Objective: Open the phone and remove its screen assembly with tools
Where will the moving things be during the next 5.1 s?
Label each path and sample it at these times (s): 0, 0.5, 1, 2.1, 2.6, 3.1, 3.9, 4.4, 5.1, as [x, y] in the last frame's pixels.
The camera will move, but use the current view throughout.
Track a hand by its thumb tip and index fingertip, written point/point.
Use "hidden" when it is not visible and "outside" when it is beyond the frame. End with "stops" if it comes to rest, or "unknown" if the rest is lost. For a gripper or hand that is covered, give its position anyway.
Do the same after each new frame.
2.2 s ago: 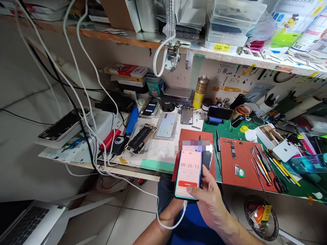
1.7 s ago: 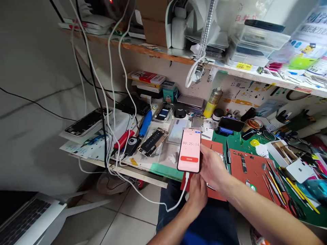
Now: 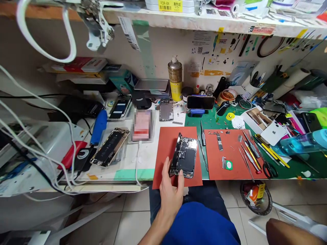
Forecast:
opened black phone with attached screen: [185, 157] [186, 153] [180, 151] hidden hidden hidden [164, 155] [161, 155] [164, 153]
dark gray precision screwdriver: [252, 145] [252, 145] [252, 145] [252, 145] [252, 145] [256, 141] [207, 148] [198, 141] [197, 139]
left hand: [180, 172]/[165, 159] [169, 167]/[167, 156] [162, 159]/[167, 151] unknown

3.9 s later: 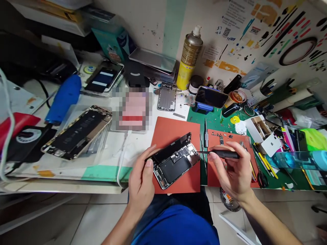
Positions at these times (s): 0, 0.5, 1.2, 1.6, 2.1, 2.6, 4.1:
dark gray precision screwdriver: [221, 154] [209, 144] [207, 141] [206, 140] [199, 139] [194, 139] [194, 149]
left hand: [150, 161]/[153, 147] [150, 162]/[155, 151] [148, 162]/[154, 150] [148, 162]/[153, 150] [148, 162]/[154, 151] [150, 162]/[154, 150] [163, 163]/[167, 160]
right hand: [214, 158]/[227, 143] [205, 146]/[210, 134] [203, 144]/[207, 132] [202, 143]/[206, 131] [196, 139]/[195, 136] [193, 142]/[190, 139] [196, 147]/[202, 140]

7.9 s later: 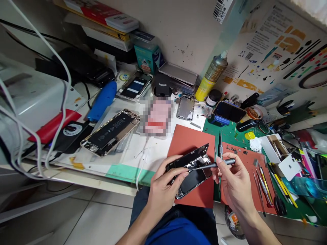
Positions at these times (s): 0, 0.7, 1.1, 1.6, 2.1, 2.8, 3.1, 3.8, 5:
opened black phone with attached screen: [191, 171] [196, 171] [198, 168] [204, 164] stops
dark gray precision screwdriver: [215, 165] [226, 179] [193, 170] [191, 172] [193, 171] [192, 171] [190, 171] stops
left hand: [183, 171]/[188, 170] [179, 174]/[182, 172] [171, 169]/[174, 172] [209, 127]/[208, 131] [207, 129]/[207, 132] [204, 121]/[202, 124] [200, 119]/[198, 122] [200, 120]/[200, 121] [215, 129]/[214, 132]
right hand: [219, 159]/[224, 157] [217, 174]/[213, 161] [193, 163]/[192, 153] [191, 164]/[191, 154] [192, 164]/[195, 153] [192, 166]/[197, 152] [189, 167]/[196, 152] stops

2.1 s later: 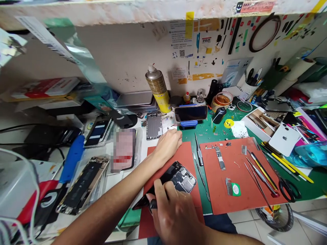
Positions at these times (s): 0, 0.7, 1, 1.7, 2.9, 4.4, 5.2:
opened black phone with attached screen: [173, 184] [173, 183] [173, 183] [173, 184] [175, 182] [170, 189] [164, 199]
dark gray precision screwdriver: [153, 203] [152, 203] [152, 203] [151, 205] [150, 205] [153, 208] [191, 186]
left hand: [179, 139]/[181, 143] [173, 133]/[172, 137] [168, 133]/[168, 137] [168, 134]/[168, 135] [186, 136]/[187, 139] [123, 188]/[140, 172] [140, 205]/[148, 189]
right hand: [154, 194]/[155, 180] [155, 196]/[156, 179] [154, 197]/[155, 178] [154, 199]/[155, 180] [153, 199]/[155, 179] [155, 203]/[155, 182] [190, 193]/[190, 181]

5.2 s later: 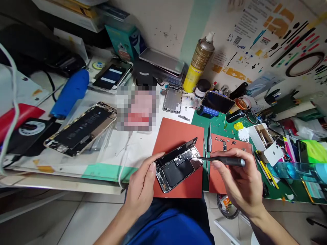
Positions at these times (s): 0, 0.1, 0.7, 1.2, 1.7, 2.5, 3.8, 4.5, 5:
dark gray precision screwdriver: [223, 160] [216, 159] [209, 157] [201, 157] [198, 158] [199, 154] [207, 162] [200, 162] [192, 161]
left hand: [153, 166]/[161, 154] [154, 166]/[162, 155] [153, 167]/[163, 155] [155, 168]/[164, 154] [155, 167]/[163, 154] [156, 170]/[161, 152] [164, 169]/[169, 167] stops
right hand: [216, 166]/[225, 155] [210, 163]/[218, 153] [204, 159]/[206, 154] [198, 159]/[196, 159] [195, 160]/[193, 158] [196, 159]/[194, 154] [204, 161]/[206, 159] [196, 163]/[194, 160] [190, 164]/[187, 163]

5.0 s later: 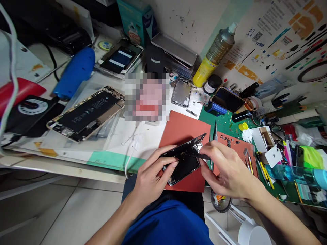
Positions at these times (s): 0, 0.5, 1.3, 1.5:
dark gray precision screwdriver: [204, 157] [208, 156] [211, 154] [208, 153]
right hand: [202, 159]/[200, 158] [204, 158]/[201, 154] [217, 147]/[220, 145] [212, 146]/[216, 146]

